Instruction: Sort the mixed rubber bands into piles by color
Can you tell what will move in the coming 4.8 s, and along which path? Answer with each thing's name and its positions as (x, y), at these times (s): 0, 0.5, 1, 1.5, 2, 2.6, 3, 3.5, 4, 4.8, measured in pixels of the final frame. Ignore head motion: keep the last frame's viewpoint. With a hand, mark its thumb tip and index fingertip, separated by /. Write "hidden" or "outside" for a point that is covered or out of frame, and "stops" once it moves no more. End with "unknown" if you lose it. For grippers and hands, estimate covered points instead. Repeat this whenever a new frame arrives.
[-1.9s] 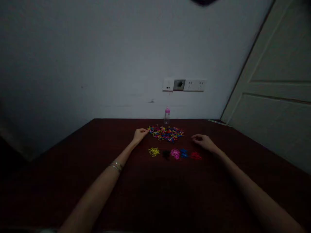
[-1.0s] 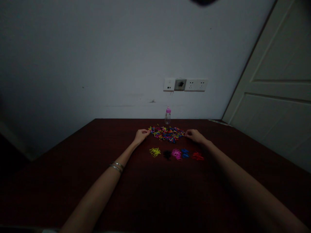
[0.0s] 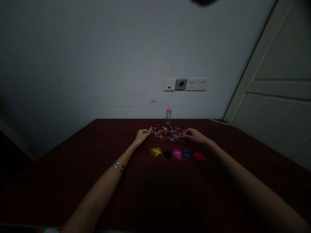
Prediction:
pink rubber band: (183, 135) (179, 148) hidden hidden hidden hidden hidden hidden hidden hidden
black rubber band: hidden hidden hidden hidden hidden hidden hidden hidden (176, 142) (170, 150)
left hand: (152, 132)/(150, 134) (152, 132)/(150, 134) (159, 137)/(158, 137) (160, 140)/(160, 140) (159, 138)/(159, 139) (155, 140)/(153, 143) (143, 126)/(145, 132) stops
right hand: (184, 136)/(184, 137) (180, 147)/(181, 149) (189, 140)/(189, 141) (189, 141)/(188, 142) (189, 141)/(187, 142) (189, 142)/(187, 142) (189, 142)/(187, 142) (177, 144)/(176, 143) (177, 142)/(178, 143) (171, 149)/(172, 150)

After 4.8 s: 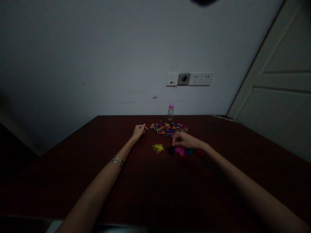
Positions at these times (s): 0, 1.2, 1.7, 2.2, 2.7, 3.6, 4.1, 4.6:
pink rubber band: hidden hidden hidden hidden hidden (152, 126) (177, 141) hidden
left hand: (145, 124)/(147, 130) (145, 124)/(147, 130) (145, 124)/(147, 130) (146, 126)/(147, 128) (149, 129)/(149, 128) (151, 127)/(151, 127) (174, 142)/(175, 143) (171, 139)/(172, 139)
right hand: (174, 145)/(174, 147) (172, 144)/(171, 146) (174, 142)/(172, 143) (205, 134)/(202, 134) (203, 136)/(201, 136) stops

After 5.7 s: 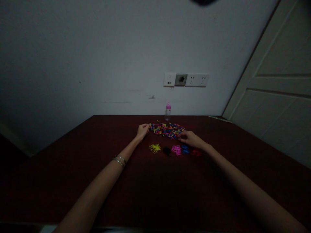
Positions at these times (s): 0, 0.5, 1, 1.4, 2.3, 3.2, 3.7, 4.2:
blue rubber band: hidden (176, 137) (182, 137) (188, 149) hidden hidden hidden hidden
red rubber band: hidden hidden hidden hidden (174, 138) (193, 149) (194, 148) hidden
left hand: (150, 124)/(152, 128) (150, 124)/(152, 128) (150, 124)/(152, 128) (150, 124)/(151, 128) (173, 140)/(172, 140) (192, 148)/(193, 148) (192, 147)/(194, 147) unknown
right hand: (180, 139)/(178, 138) (177, 137)/(176, 137) (184, 138)/(183, 139) (190, 149)/(189, 150) (201, 142)/(200, 138) stops

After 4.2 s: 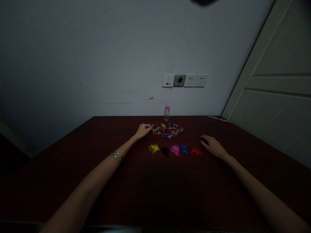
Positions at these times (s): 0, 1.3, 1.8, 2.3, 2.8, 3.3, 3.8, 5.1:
blue rubber band: hidden hidden hidden (174, 134) (176, 134) (185, 146) hidden hidden
right hand: (200, 141)/(199, 138) (176, 139)/(175, 139) (175, 138)/(174, 139) (174, 137)/(175, 139) (177, 137)/(178, 138) (188, 146)/(187, 148) (193, 137)/(191, 137) (193, 140)/(190, 138)

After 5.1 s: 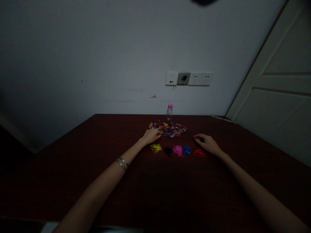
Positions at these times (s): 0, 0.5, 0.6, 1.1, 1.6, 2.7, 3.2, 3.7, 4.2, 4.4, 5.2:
black rubber band: hidden (160, 134) (160, 135) (160, 134) (167, 147) hidden hidden hidden hidden hidden hidden
red rubber band: hidden hidden hidden hidden hidden hidden hidden (180, 135) (183, 135) (183, 135) (192, 139)
left hand: (161, 136)/(161, 136) (159, 135)/(160, 136) (158, 135)/(159, 136) (158, 135)/(159, 136) (164, 146)/(167, 147) (143, 123)/(144, 127) stops
right hand: (196, 140)/(193, 138) (196, 140)/(193, 138) (195, 140)/(193, 138) (196, 140)/(193, 138) (195, 139)/(193, 138) (195, 139)/(192, 137) (182, 137)/(180, 136) (182, 136)/(180, 135) (183, 135)/(182, 136) (184, 136)/(183, 136) (195, 141)/(195, 141)

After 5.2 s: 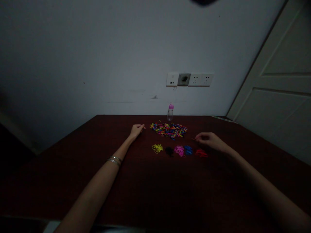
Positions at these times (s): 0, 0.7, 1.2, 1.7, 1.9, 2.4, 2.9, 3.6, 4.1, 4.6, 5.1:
yellow rubber band: hidden hidden hidden hidden hidden (155, 132) (156, 133) (156, 132) (156, 125) (154, 145) hidden
left hand: (145, 125)/(145, 129) (152, 127)/(152, 130) (156, 134)/(156, 133) (155, 133)/(154, 132) (155, 132)/(154, 132) (154, 132)/(155, 132) (155, 134)/(155, 133) (155, 133)/(156, 133) (155, 126)/(155, 126) (153, 144)/(154, 145) (146, 130)/(145, 133)
right hand: (196, 141)/(196, 141) (204, 144)/(202, 145) stops

